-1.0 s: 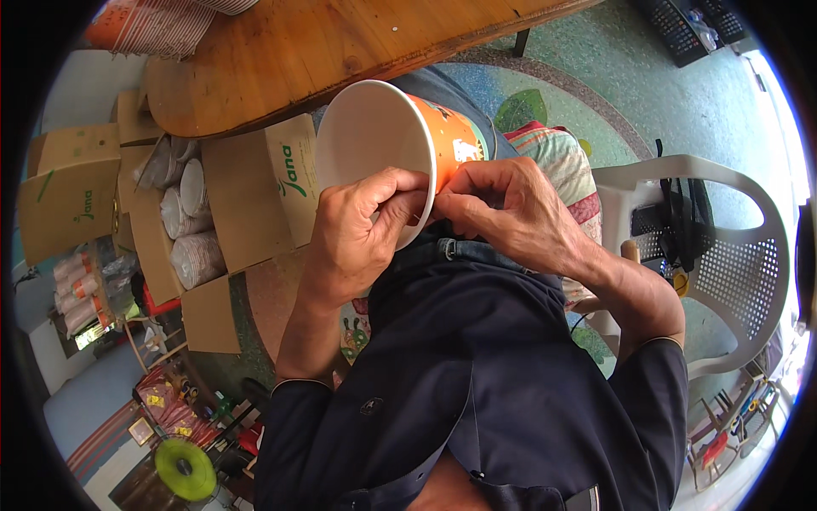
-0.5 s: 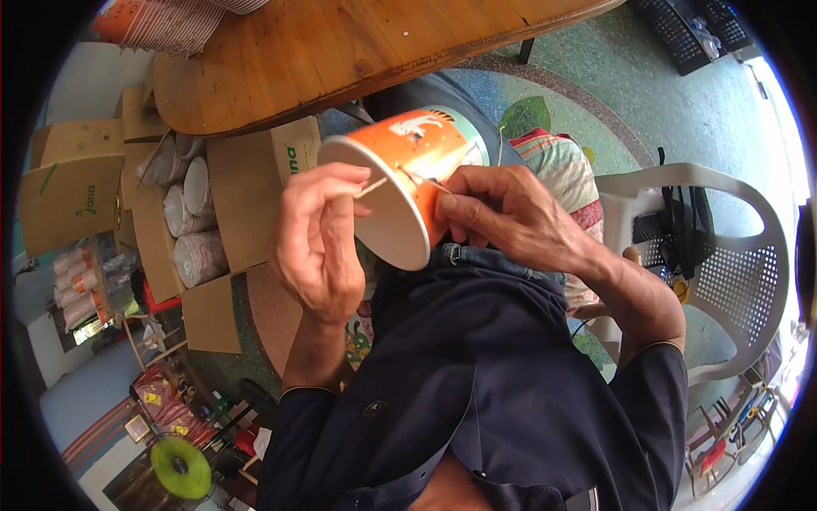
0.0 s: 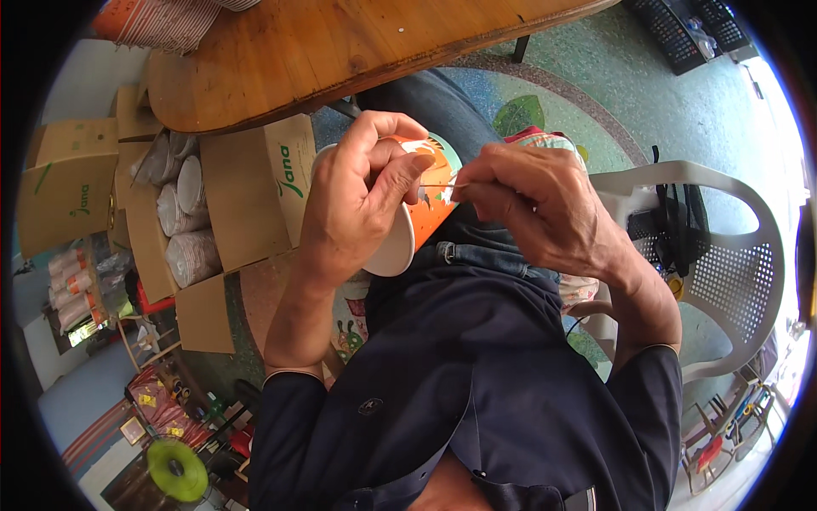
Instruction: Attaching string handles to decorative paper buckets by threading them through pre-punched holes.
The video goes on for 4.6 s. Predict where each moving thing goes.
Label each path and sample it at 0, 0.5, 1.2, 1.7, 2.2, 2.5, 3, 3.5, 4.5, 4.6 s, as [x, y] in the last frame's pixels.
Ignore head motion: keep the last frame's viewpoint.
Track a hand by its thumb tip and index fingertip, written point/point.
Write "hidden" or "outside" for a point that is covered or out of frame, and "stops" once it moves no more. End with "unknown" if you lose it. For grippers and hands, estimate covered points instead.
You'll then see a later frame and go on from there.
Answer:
thin tan string handle: [438, 185] [458, 136] [451, 163] [443, 173] [439, 169] [441, 167] [435, 173] stops
left hand: [429, 148]/[424, 151] [443, 148]/[441, 161] [429, 155]/[431, 138] [432, 164]/[430, 137] [441, 180]/[439, 161] [430, 170]/[434, 162] [424, 167]/[429, 163] [421, 163]/[414, 156] stops
right hand: [477, 186]/[470, 190] [492, 148]/[478, 146] [460, 176]/[460, 175] [454, 191]/[458, 190] [465, 159]/[455, 174] [451, 166]/[442, 174] [438, 173]/[439, 180] [446, 182]/[442, 176] [459, 182]/[457, 172] [458, 183]/[457, 173]

